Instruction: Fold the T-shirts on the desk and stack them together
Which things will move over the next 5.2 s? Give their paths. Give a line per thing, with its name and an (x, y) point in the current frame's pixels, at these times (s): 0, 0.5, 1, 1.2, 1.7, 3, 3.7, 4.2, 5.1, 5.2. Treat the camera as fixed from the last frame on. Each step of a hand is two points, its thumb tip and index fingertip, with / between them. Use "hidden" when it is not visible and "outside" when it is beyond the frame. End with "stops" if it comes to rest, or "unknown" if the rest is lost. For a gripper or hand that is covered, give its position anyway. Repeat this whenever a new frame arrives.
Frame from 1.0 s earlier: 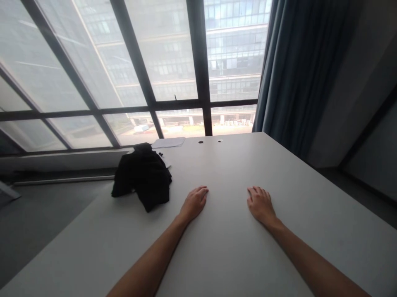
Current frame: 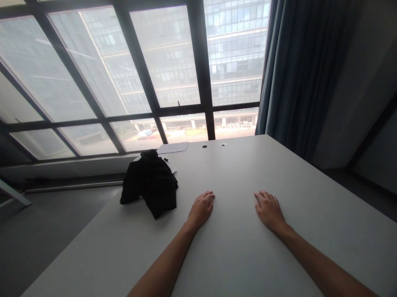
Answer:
black T-shirt with pink lettering: (151, 181) (151, 181) (149, 179) (149, 178) (205, 196) (241, 221) (223, 160) (227, 168) (231, 172) (231, 173)
left hand: (212, 202)/(216, 198) (212, 203)/(216, 199) (173, 193)/(164, 182) (164, 192)/(163, 183) (239, 214)/(239, 204) (224, 226)/(227, 203) (191, 129)/(189, 128) (230, 187)/(231, 176) (239, 211)/(236, 194) (236, 207)/(233, 191)
right hand: (259, 201)/(255, 194) (259, 201)/(255, 194) (259, 202)/(256, 195) (259, 202)/(256, 195) (259, 202)/(255, 195) (240, 199)/(224, 199) (240, 112)/(235, 111) (264, 152)/(260, 154) (245, 196)/(245, 190) (247, 195)/(248, 192)

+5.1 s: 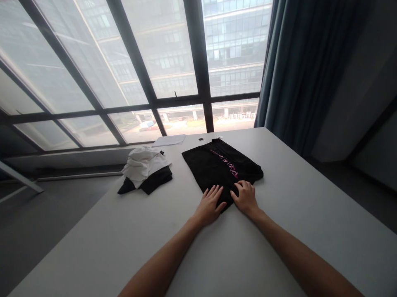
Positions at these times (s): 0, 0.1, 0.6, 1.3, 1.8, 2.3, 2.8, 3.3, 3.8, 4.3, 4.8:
black T-shirt with pink lettering: (221, 167) (221, 167) (223, 169) (238, 174) (238, 173) (237, 172) (239, 173) (236, 174) (236, 198) (237, 201) (237, 203)
left hand: (226, 203)/(224, 187) (223, 199)/(221, 184) (202, 188)/(204, 182) (198, 186)/(201, 183) (204, 185)/(204, 178) (201, 168)/(203, 164) (205, 165)/(207, 163) (196, 172)/(199, 171) (175, 223)/(180, 222) (204, 209)/(204, 200) (160, 185)/(162, 183)
right hand: (233, 189)/(235, 184) (235, 189)/(237, 185) (218, 208)/(219, 201) (293, 190)/(285, 187) (268, 193)/(268, 183) (276, 179)/(271, 172) (272, 174)/(270, 174) (272, 174)/(270, 175) (299, 255)/(296, 260) (258, 219)/(259, 211) (327, 212)/(326, 210)

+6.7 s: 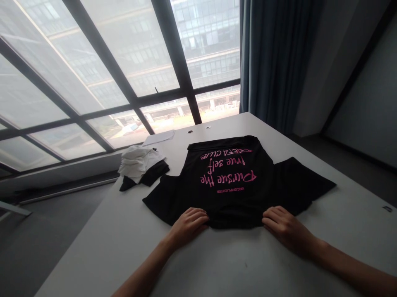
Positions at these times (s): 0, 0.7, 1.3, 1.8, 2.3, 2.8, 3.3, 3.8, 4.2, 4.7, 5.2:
black T-shirt with pink lettering: (228, 180) (230, 199) (229, 195) (230, 194) (230, 192) (230, 191) (227, 183) (228, 185) stops
left hand: (207, 226)/(212, 221) (209, 284)/(218, 273) (179, 162)/(183, 154) (183, 149)/(183, 149) (193, 146)/(191, 141) (198, 150)/(195, 147) (188, 165)/(191, 158) (183, 205)/(186, 193) (167, 204)/(166, 195) (140, 210)/(141, 202) (173, 207)/(174, 195)
right hand: (268, 221)/(263, 225) (287, 260)/(288, 269) (252, 146)/(247, 143) (246, 135)/(248, 136) (247, 134)/(249, 133) (240, 141)/(242, 137) (262, 143)/(258, 139) (299, 182)/(302, 173) (273, 189)/(268, 177) (255, 206)/(248, 194) (253, 210)/(245, 199)

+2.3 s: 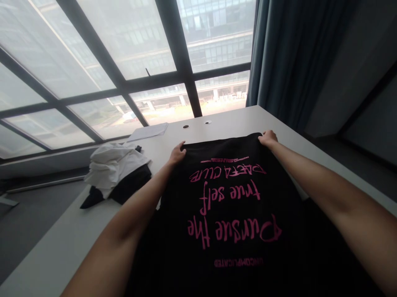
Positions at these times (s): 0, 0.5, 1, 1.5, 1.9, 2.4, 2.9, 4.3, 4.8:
left hand: (186, 149)/(185, 141) (193, 153)/(190, 148) (174, 181)/(180, 169) (161, 247)/(167, 225) (139, 241)/(141, 223) (94, 251)/(101, 235) (146, 249)/(150, 226) (170, 243)/(174, 220) (189, 295)/(197, 258)
right hand: (257, 137)/(261, 134) (248, 145)/(251, 140) (283, 156)/(277, 148) (341, 224)/(341, 206) (305, 242)/(294, 214) (271, 264)/(260, 238) (269, 275)/(256, 249) (280, 245)/(271, 221) (281, 287)/(263, 256)

